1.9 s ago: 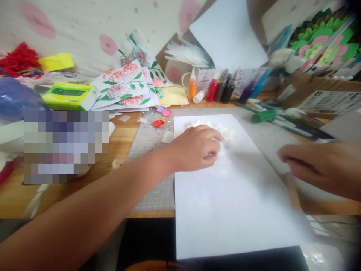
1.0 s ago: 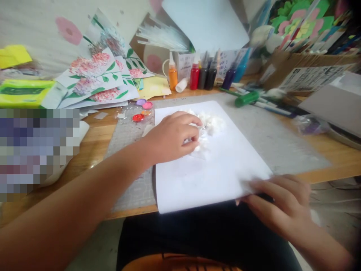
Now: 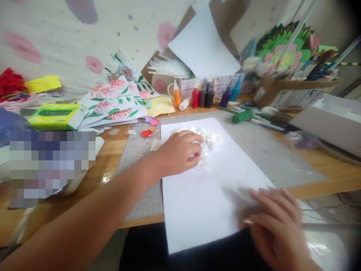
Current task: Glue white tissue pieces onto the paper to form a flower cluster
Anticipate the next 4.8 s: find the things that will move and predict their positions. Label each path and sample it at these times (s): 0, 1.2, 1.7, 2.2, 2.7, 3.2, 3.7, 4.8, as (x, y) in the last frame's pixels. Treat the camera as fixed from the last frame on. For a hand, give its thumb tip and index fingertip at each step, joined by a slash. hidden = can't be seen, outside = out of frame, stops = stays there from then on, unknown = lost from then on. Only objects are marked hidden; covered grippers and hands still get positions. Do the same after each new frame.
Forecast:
left hand: (198, 156)/(197, 159) (199, 158)/(197, 161) (192, 138)/(195, 126) (188, 144)/(191, 141) (181, 149)/(185, 147) (176, 147)/(180, 151) (184, 141)/(189, 142) (187, 151)/(189, 151)
right hand: (254, 214)/(251, 219) (219, 165)/(222, 169) (218, 167)/(210, 172) unknown

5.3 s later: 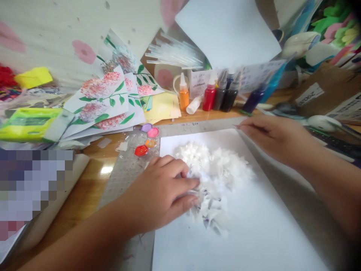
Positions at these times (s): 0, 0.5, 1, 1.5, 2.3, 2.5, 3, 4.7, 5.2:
left hand: (195, 199)/(198, 189) (198, 200)/(199, 190) outside/(225, 197) (213, 261)/(219, 180) (201, 243)/(212, 192) (198, 216)/(209, 183) (204, 229)/(217, 184) (181, 172)/(181, 174) (181, 176)/(185, 176)
right hand: (242, 128)/(239, 131) (241, 129)/(238, 133) (241, 129)/(236, 131) (254, 123)/(245, 122) (245, 129)/(239, 126) (245, 129)/(237, 127) (245, 131)/(237, 129) unknown

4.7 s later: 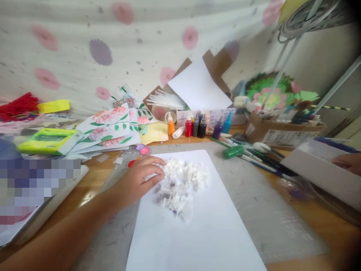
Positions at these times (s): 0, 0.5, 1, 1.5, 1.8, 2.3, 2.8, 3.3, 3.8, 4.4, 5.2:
small white tissue piece: hidden hidden (184, 175) (168, 177) (164, 180) (152, 169) (162, 191) (156, 183) (153, 225) (160, 256) (173, 212)
pointed wooden craft tool: hidden hidden hidden hidden hidden hidden hidden (184, 168) (191, 168) (192, 164) hidden
left hand: (161, 176)/(162, 180) (161, 177)/(164, 179) (166, 198)/(172, 168) (166, 179)/(161, 186) (161, 175)/(153, 185) (159, 180)/(154, 178) (160, 200)/(156, 206) (159, 183)/(154, 184) (146, 235)/(128, 241) (144, 258)/(160, 255) (170, 209)/(174, 211)

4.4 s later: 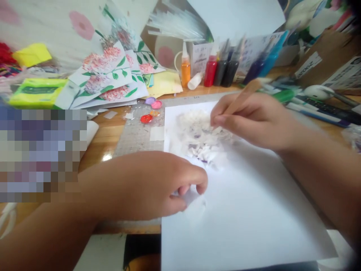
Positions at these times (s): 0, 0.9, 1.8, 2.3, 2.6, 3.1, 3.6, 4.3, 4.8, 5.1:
small white tissue piece: (195, 202) (202, 163) (203, 156) (202, 143) (190, 141) (180, 145) (185, 144) (212, 146) (205, 127) (205, 142)
pointed wooden craft tool: (240, 100) hidden (229, 162) (246, 135) (256, 118) (276, 87) (266, 97) (245, 117) (232, 129) (225, 136)
left hand: (178, 203)/(195, 200) (198, 161)/(202, 162) (199, 158)/(206, 158) (196, 143)/(200, 138) (184, 147)/(182, 142) (172, 151)/(168, 152) (180, 146)/(174, 147) (202, 146)/(199, 144) (205, 142)/(203, 130) (204, 139)/(209, 136)

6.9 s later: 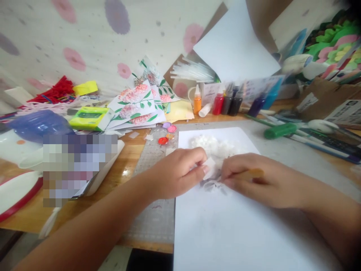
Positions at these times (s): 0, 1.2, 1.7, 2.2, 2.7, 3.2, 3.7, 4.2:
small white tissue piece: (209, 168) (207, 168) (205, 162) (207, 161) (206, 165) (201, 167) (210, 173) (207, 174)
pointed wooden craft tool: (243, 175) (241, 167) (230, 174) (232, 170) (227, 172) (227, 171) (232, 170) (233, 167)
left hand: (207, 168)/(199, 173) (204, 170)/(196, 176) (197, 160)/(195, 164) (196, 160)/(199, 162) (200, 165)/(199, 168) (195, 161)/(202, 169) (206, 170)/(207, 174) (203, 169)/(207, 174)
right hand: (227, 181)/(229, 188) (225, 172)/(226, 175) (220, 176)/(213, 177) (223, 173)/(216, 175) (218, 174)/(210, 177) (218, 176)/(206, 175) (224, 173)/(214, 176) (225, 172)/(216, 176)

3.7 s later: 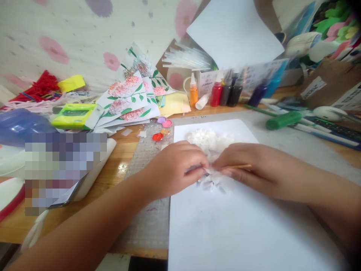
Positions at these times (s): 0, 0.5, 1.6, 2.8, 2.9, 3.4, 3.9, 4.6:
small white tissue piece: (209, 172) (205, 172) (206, 168) (199, 164) (199, 164) (199, 164) (199, 164) hidden
pointed wooden craft tool: (232, 167) (233, 164) (229, 163) (222, 161) (222, 161) (274, 117) (224, 157) (223, 160)
left hand: (204, 168)/(206, 172) (201, 167)/(206, 172) (201, 168)/(202, 174) (189, 149)/(192, 152) (192, 153)/(194, 157) (203, 167)/(206, 161) (194, 160)/(202, 160) (201, 175)/(202, 179)
right hand: (224, 171)/(213, 174) (225, 170)/(215, 173) (220, 168)/(214, 172) (210, 168)/(211, 178) (211, 167)/(213, 177) (272, 111)/(267, 124) (213, 164)/(211, 173) (209, 168)/(210, 175)

